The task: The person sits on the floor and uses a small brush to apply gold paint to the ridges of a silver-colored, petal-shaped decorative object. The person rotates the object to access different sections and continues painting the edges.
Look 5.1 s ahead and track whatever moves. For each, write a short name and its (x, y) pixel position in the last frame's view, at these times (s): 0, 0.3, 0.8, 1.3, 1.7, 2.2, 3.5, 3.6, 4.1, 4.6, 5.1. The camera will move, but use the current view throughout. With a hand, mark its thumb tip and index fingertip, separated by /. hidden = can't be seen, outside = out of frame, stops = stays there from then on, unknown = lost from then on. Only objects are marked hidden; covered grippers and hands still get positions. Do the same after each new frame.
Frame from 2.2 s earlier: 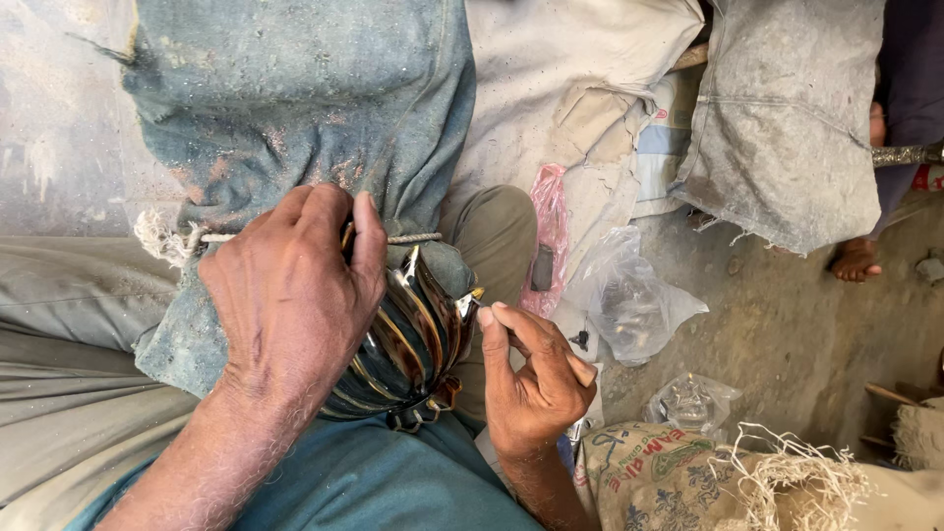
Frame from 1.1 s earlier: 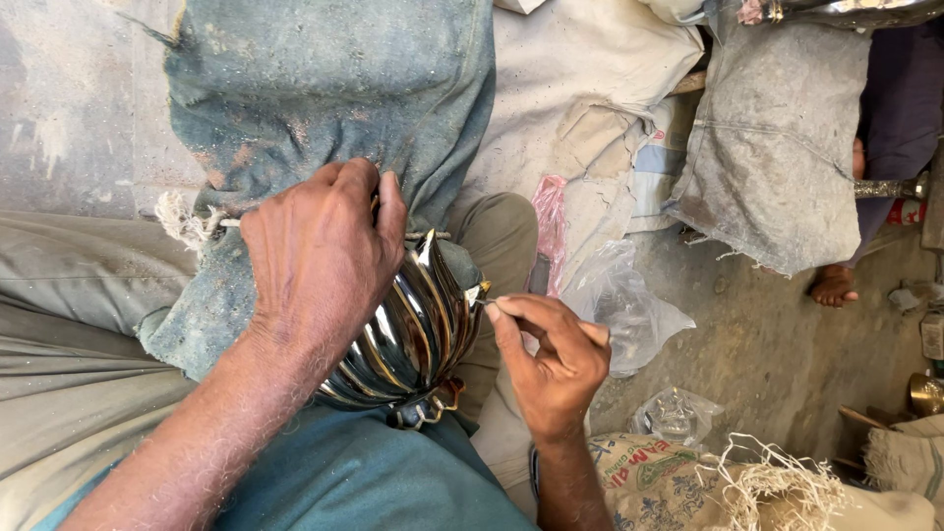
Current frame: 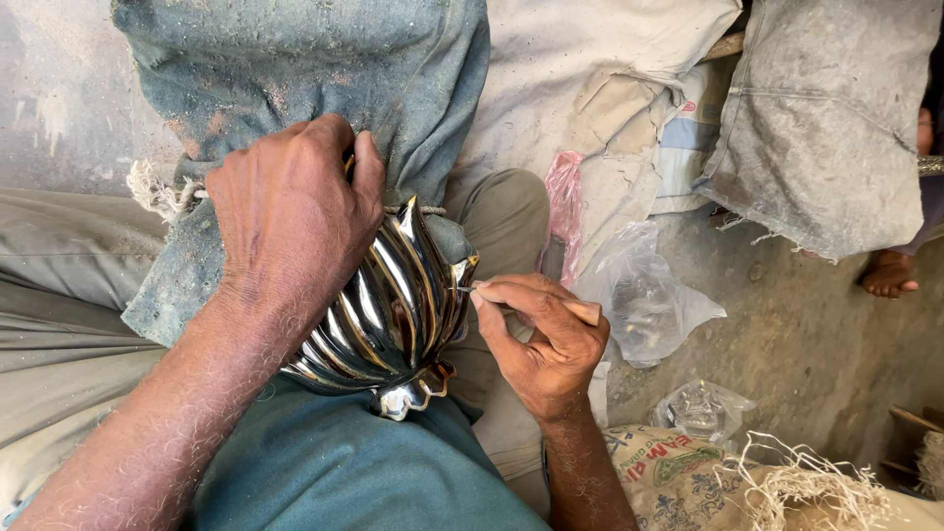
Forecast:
shiny metal lotus-shaped ornament: (376, 302) (382, 302) (383, 296) (381, 291) (378, 288) (371, 290) (372, 281) (373, 277) (387, 264) (381, 268) (386, 275)
small wooden-handled brush tool: (528, 299) (533, 315) (533, 334) (529, 353) (528, 359) (540, 329) (529, 304) (531, 312) (525, 321) (518, 316) (550, 259)
left hand: (369, 139)/(340, 163) (368, 138)/(339, 161) (367, 132)/(344, 140) (369, 128)/(342, 140) (365, 125)/(340, 139) (367, 124)/(336, 146) (355, 117)/(321, 162) (351, 113)/(317, 158) (328, 99)/(312, 150) (334, 103)/(316, 139) (346, 114)/(320, 153)
right hand: (478, 299)/(489, 286) (479, 312)/(492, 300) (480, 321)/(495, 315) (479, 336)/(497, 331) (476, 342)/(494, 337) (496, 325)/(518, 318) (487, 305)/(502, 296) (491, 311)/(506, 303) (487, 318)/(501, 307) (470, 326)/(481, 315) (501, 258)/(515, 248)

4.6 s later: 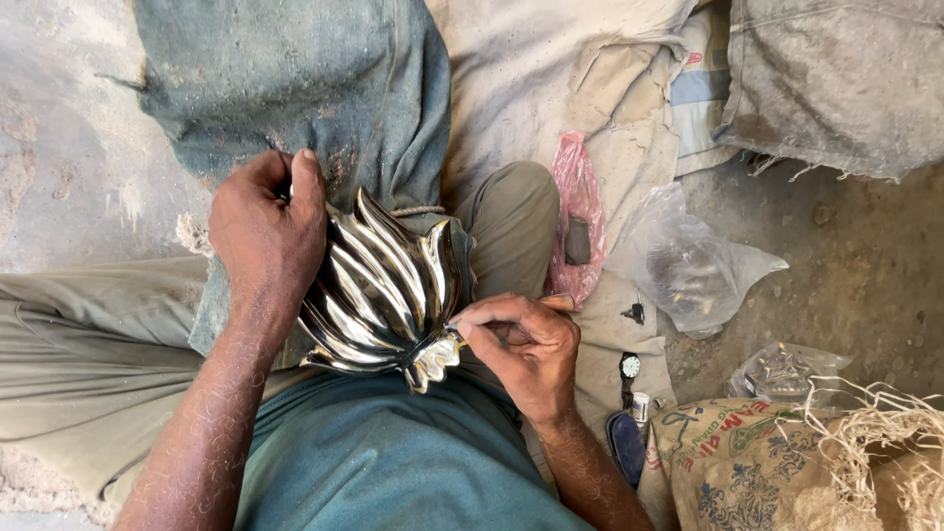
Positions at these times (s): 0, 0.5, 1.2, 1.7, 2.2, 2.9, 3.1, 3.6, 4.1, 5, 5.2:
shiny metal lotus-shaped ornament: (378, 288) (379, 294) (382, 295) (388, 296) (377, 297) (368, 304) (367, 292) (362, 295) (358, 295) (363, 299) (353, 314)
small wooden-handled brush tool: (510, 314) (520, 254) (528, 286) (527, 335) (516, 345) (556, 285) (551, 289) (524, 291) (515, 290) (552, 317) (518, 306)
left hand: (306, 155)/(302, 187) (316, 161)/(305, 198) (315, 161)/(306, 202) (317, 159)/(312, 197) (308, 159)/(307, 194) (388, 166)/(372, 178) (404, 145)/(382, 153) (407, 152)/(387, 162) (404, 157)/(389, 166) (344, 139)/(331, 174) (335, 189)/(288, 214)
right hand: (467, 329)/(472, 318) (475, 261)/(483, 249) (477, 290)/(486, 283) (482, 327)/(493, 324) (479, 341)/(487, 336) (505, 286)/(513, 281) (498, 302)/(508, 292) (477, 302)/(476, 292) (470, 298)/(468, 288) (509, 316)/(518, 302) (471, 303)/(475, 295)

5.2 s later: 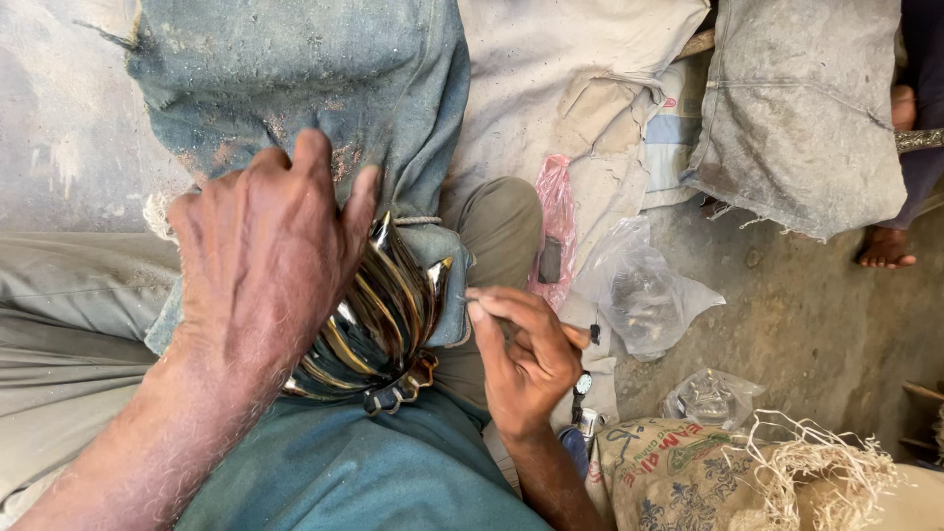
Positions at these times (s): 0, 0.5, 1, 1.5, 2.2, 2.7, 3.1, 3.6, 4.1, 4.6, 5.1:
shiny metal lotus-shaped ornament: (361, 313) (354, 306) (347, 308) (346, 311) stops
small wooden-handled brush tool: (525, 317) (499, 295) (493, 296) (490, 302) (502, 283) (503, 279) (508, 286) (497, 276) (495, 274) (497, 276) (505, 298)
left hand: (362, 180)/(302, 199) (340, 158)/(308, 192) (335, 158)/(304, 188) (327, 156)/(300, 185) (334, 150)/(314, 176) (338, 147)/(318, 168) (342, 147)/(319, 172) (347, 151)/(322, 177) (346, 151)/(322, 180) (347, 148)/(325, 174) (343, 146)/(324, 169)
right hand: (476, 311)/(486, 304) (457, 283)/(466, 269) (449, 282)/(460, 268) (445, 286)/(456, 274) (452, 289)/(466, 278) (464, 282)/(474, 267) (460, 290)/(470, 281) (447, 291)/(453, 282) (445, 290)/(447, 279) (447, 290)/(453, 284) (460, 300)/(471, 288)

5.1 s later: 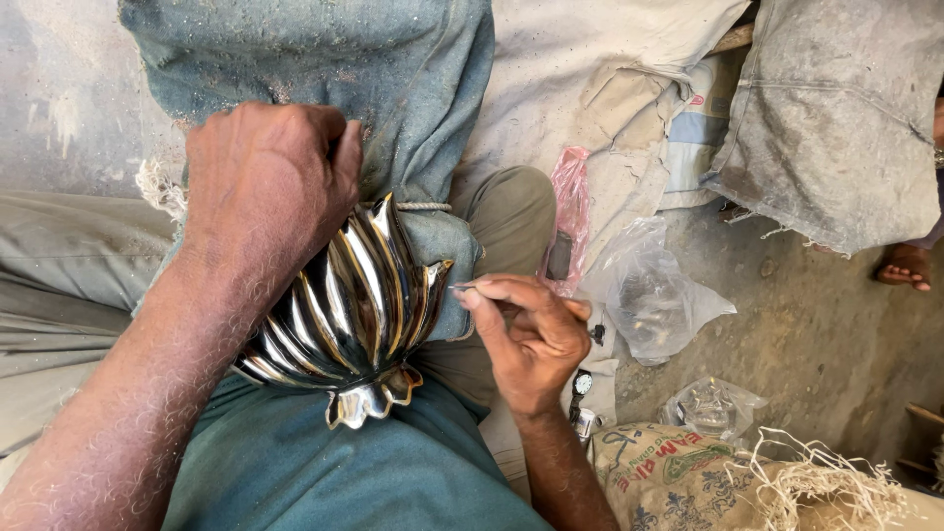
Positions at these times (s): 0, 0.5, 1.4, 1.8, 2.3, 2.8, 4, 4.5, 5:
shiny metal lotus-shaped ornament: (348, 304) (345, 303) (352, 306) (355, 302) (354, 301) (356, 298) (342, 244) (343, 241) (351, 233)
small wooden-handled brush tool: (519, 298) (505, 287) (508, 304) (507, 316) (507, 327) (504, 334) (530, 331) (569, 298) (550, 270)
left hand: (358, 125)/(337, 149) (351, 123)/(326, 154) (352, 120)/(327, 147) (355, 116)/(330, 141) (354, 113)/(327, 143) (353, 109)/(325, 137) (366, 52)/(325, 93) (403, 64)/(381, 80) (416, 109)/(368, 110)
right hand: (472, 297)/(485, 285) (451, 288)/(464, 274) (460, 300)/(473, 289) (459, 310)/(468, 301) (460, 316)/(474, 311) (455, 323)/(470, 319) (504, 324)/(506, 316) (539, 290)/(551, 279) (506, 268)/(530, 245)

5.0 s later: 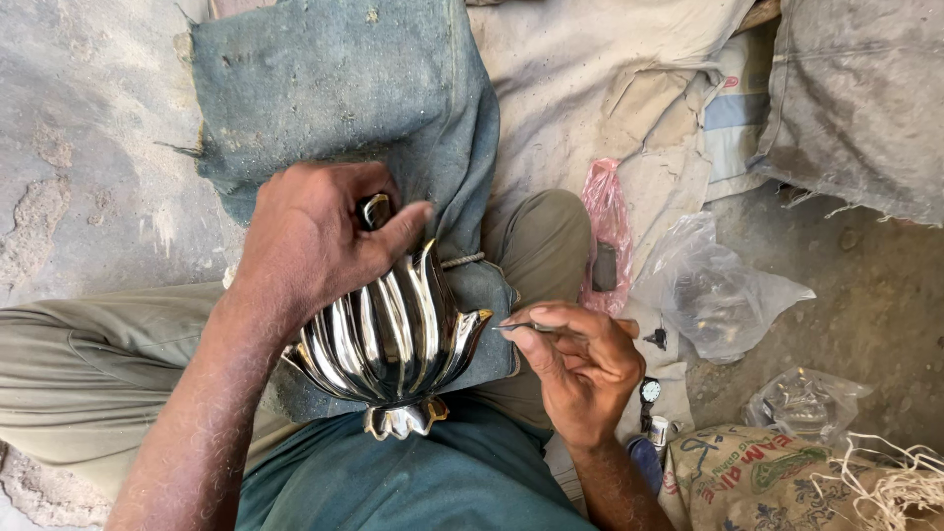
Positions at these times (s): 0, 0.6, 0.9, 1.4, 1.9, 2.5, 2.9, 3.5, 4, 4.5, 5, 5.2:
shiny metal lotus-shaped ornament: (386, 324) (391, 339) (385, 346) (380, 348) (379, 349) (383, 348) (382, 345) (386, 343) (388, 341) stops
small wooden-handled brush tool: (563, 327) (530, 327) (518, 319) (512, 317) (497, 317) (503, 319) (508, 329) (515, 346) (516, 365) (519, 381) (520, 388) (520, 389)
left hand: (421, 212)/(385, 218) (340, 219)/(319, 250) (337, 226)/(320, 255) (330, 226)/(323, 239) (332, 228)/(321, 243) (331, 223)/(316, 245) (330, 221)/(320, 241) (328, 215)/(320, 232) (331, 213)/(323, 236) (332, 210)/(324, 238) (332, 210)/(327, 233) (331, 209)/(325, 230)
right hand: (524, 330)/(540, 308) (476, 335)/(493, 325) (474, 331)/(505, 292) (465, 320)/(480, 303) (449, 320)/(456, 304) (458, 328)/(467, 315) (464, 337)/(474, 326) (470, 355)/(481, 346) (472, 365)/(485, 361) (475, 377)/(489, 374) (478, 383)/(490, 383) (479, 384)/(491, 385)

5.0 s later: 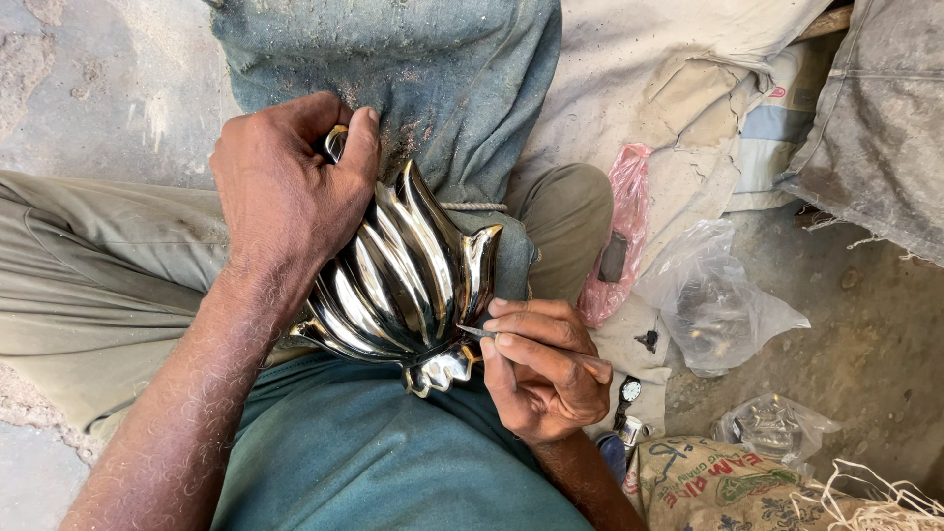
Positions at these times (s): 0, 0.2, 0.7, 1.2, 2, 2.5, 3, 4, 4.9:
shiny metal lotus-shaped ornament: (400, 274) (400, 273) (396, 271) (389, 278) (394, 281) (387, 282) (367, 294) (377, 297) (381, 293)
small wooden-handled brush tool: (534, 348) (533, 349) (547, 304) (528, 262) (535, 282) (504, 211) (461, 195) (468, 198) (495, 238)
left hand: (363, 116)/(350, 144) (363, 114)/(348, 140) (364, 108)/(334, 148) (362, 124)/(344, 141) (362, 118)/(344, 136) (355, 116)/(344, 137) (364, 123)/(351, 155) (372, 122)/(361, 153) (388, 118)/(364, 146)
right hand: (487, 336)/(505, 336) (488, 338)/(505, 338) (494, 302)/(517, 295) (477, 260)/(493, 242) (486, 286)/(497, 273) (452, 220)/(460, 176) (410, 208)/(404, 186) (419, 214)/(409, 194) (452, 252)/(443, 240)

